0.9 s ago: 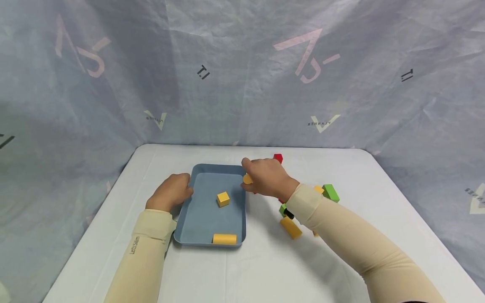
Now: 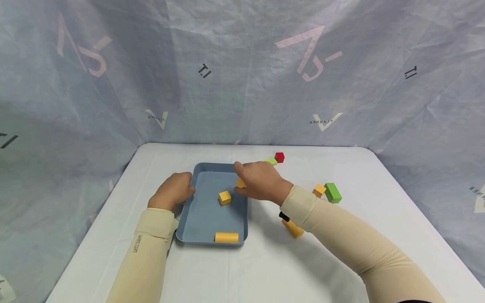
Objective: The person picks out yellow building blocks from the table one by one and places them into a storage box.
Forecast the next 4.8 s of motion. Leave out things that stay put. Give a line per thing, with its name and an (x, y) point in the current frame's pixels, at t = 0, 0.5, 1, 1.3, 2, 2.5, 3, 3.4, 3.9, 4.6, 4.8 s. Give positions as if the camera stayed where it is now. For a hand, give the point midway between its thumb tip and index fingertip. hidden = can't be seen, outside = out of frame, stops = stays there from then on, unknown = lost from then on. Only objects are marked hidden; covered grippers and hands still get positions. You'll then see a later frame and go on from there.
yellow cylinder block: (241, 183) (237, 185) (233, 188) (230, 189) (225, 192) (223, 196) (224, 201) (230, 212) (237, 208) (240, 190) (240, 190)
right hand: (239, 184) (236, 187) (233, 191) (230, 191) (225, 192) (221, 196) (219, 202) (223, 203) (231, 198) (249, 184) (255, 185)

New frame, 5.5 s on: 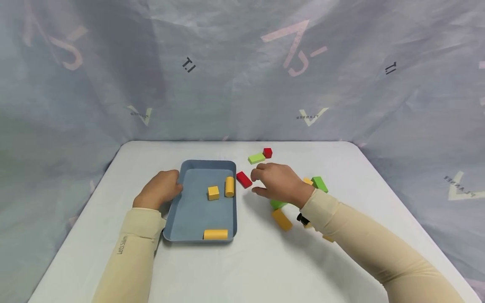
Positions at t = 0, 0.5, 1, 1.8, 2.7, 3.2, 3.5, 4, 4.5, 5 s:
right hand: (254, 187) (258, 194) (263, 199) (266, 211) (271, 217) stops

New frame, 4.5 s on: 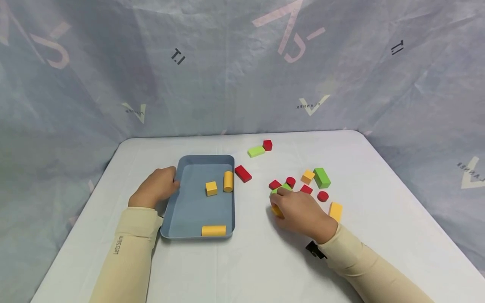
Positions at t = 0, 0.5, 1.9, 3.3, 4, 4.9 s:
yellow rectangular block: (277, 211) (275, 212) (241, 203) (212, 209) (211, 210) (212, 213)
left hand: (175, 184) (176, 183) (175, 181) (169, 193) (163, 195) (166, 196)
right hand: (275, 213) (273, 214) (241, 203) (214, 209) (210, 211) (213, 213)

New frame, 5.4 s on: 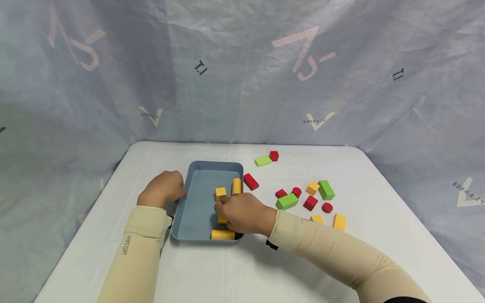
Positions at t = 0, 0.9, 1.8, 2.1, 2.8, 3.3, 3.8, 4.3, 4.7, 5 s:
right hand: (226, 217) (233, 210) (261, 196) (269, 193) (279, 189) (283, 186) (291, 181) (300, 180) (303, 180) (305, 180)

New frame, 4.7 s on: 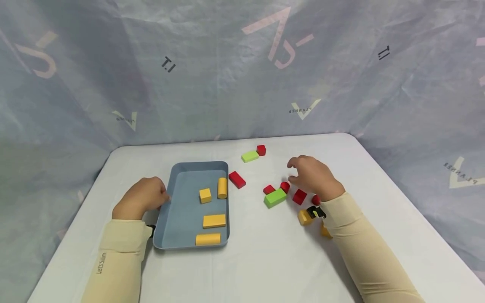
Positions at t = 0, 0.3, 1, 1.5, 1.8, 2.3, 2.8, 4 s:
yellow cube block: hidden hidden hidden hidden hidden (299, 181) (298, 179) (289, 170)

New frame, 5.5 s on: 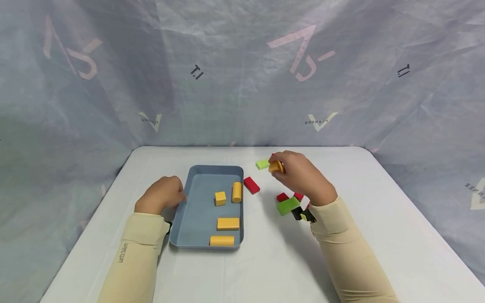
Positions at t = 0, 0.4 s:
yellow cube block: (276, 167) (266, 165)

